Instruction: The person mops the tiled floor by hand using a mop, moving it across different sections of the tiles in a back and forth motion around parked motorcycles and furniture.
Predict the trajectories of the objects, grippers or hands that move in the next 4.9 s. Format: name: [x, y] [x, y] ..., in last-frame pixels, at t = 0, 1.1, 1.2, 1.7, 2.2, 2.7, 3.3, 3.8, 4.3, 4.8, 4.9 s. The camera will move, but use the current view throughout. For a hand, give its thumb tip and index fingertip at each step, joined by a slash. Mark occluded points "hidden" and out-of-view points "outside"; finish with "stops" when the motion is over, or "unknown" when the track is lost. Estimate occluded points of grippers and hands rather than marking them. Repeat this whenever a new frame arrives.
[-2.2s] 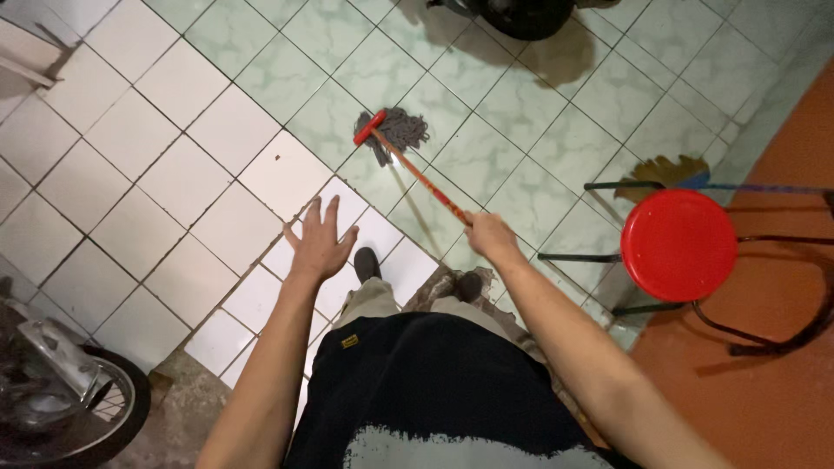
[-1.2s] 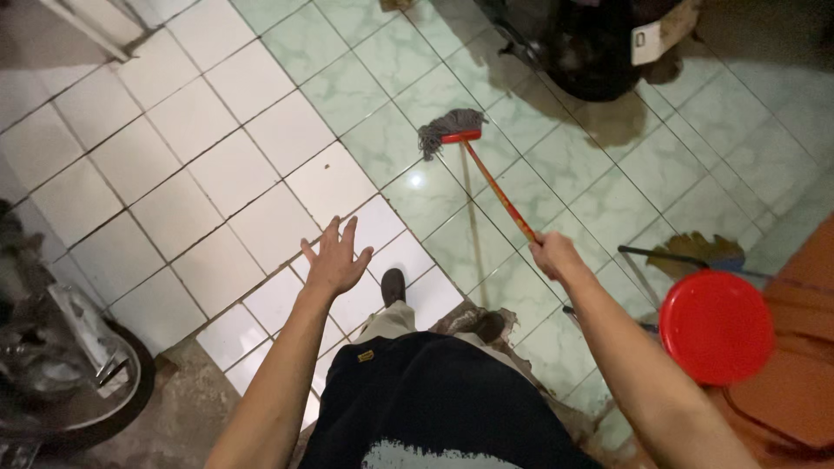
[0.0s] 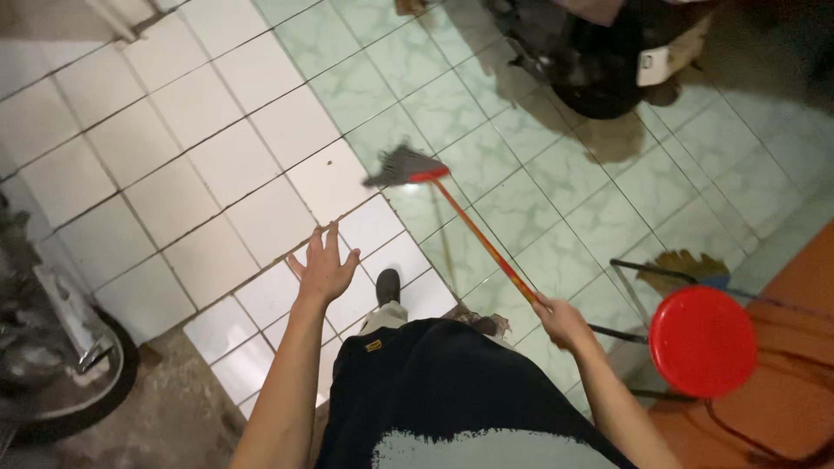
string mop with red-orange handle: [473, 228] [499, 261] [481, 246] [447, 229] [401, 203] [550, 291] [645, 340] [623, 325] [642, 295] [568, 289] [565, 277]
left hand: [358, 254]/[333, 224] [413, 268]/[392, 234] [405, 268]/[383, 234] [353, 274]/[322, 244] [332, 281]/[296, 251] [423, 266]/[406, 226] [538, 283]/[549, 238] [544, 305]/[545, 260] [538, 331]/[531, 284] [502, 339]/[490, 292] [500, 339]/[488, 292]
right hand: [534, 303]/[534, 293] [558, 343]/[555, 324] [533, 318]/[529, 306] [510, 285]/[508, 276] [461, 248]/[459, 238] [579, 391]/[580, 378] [619, 395]/[606, 390] [626, 413]/[629, 398] [654, 352]/[650, 354] [593, 360]/[591, 352] [588, 344]/[582, 342]

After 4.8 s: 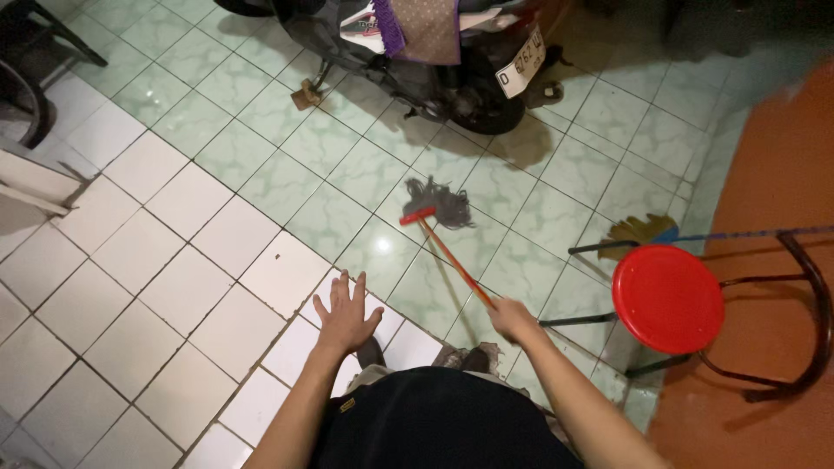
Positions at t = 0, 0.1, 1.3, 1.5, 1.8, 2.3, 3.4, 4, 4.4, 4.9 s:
string mop with red-orange handle: [448, 254] [442, 244] [431, 265] [398, 300] [349, 288] [376, 312] [478, 291] [311, 328] [235, 304] [388, 306]
left hand: [382, 312]/[360, 274] [379, 312]/[358, 274] [333, 326]/[309, 289] [310, 340]/[282, 307] [290, 350]/[262, 318] [276, 347]/[248, 315] [336, 319]/[319, 281] [226, 385]/[198, 358] [186, 385]/[160, 357] [257, 331]/[244, 294]
right hand: [490, 309]/[491, 304] [481, 296]/[481, 297] [476, 309]/[476, 304] [465, 351]/[462, 344] [408, 325]/[407, 319] [448, 373]/[445, 354] [503, 359]/[501, 354] [386, 381]/[386, 366] [294, 342]/[302, 337] [429, 387]/[436, 378]

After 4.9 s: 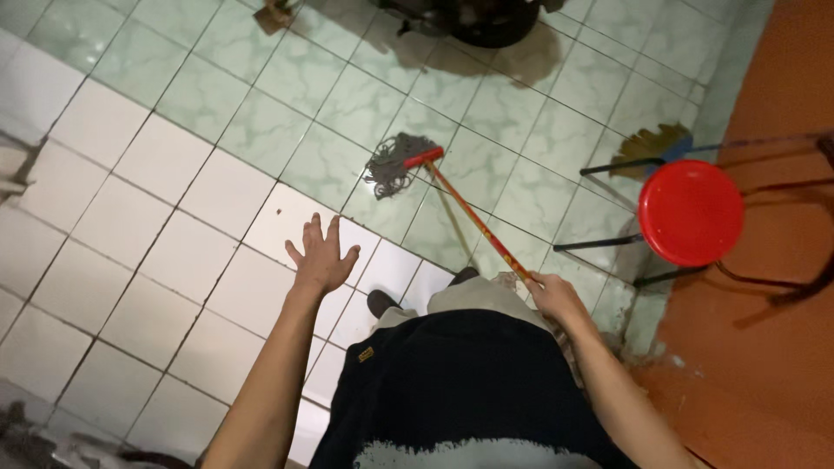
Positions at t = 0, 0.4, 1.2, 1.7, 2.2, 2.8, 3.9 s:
string mop with red-orange handle: [470, 212] [508, 160] [510, 192] [528, 249] [572, 253] [582, 212] [747, 360]
left hand: [358, 251]/[333, 218] [416, 216]/[394, 181] [384, 184]/[381, 144] [428, 218]/[434, 179] [528, 265]/[568, 230] [585, 242]/[588, 242] [787, 309]/[762, 271]
right hand: [527, 281]/[528, 273] [546, 221]/[544, 218] [528, 270]/[530, 265] [531, 337]/[532, 333] [591, 348]/[592, 341] [629, 410]/[639, 395] [750, 415]/[794, 410]

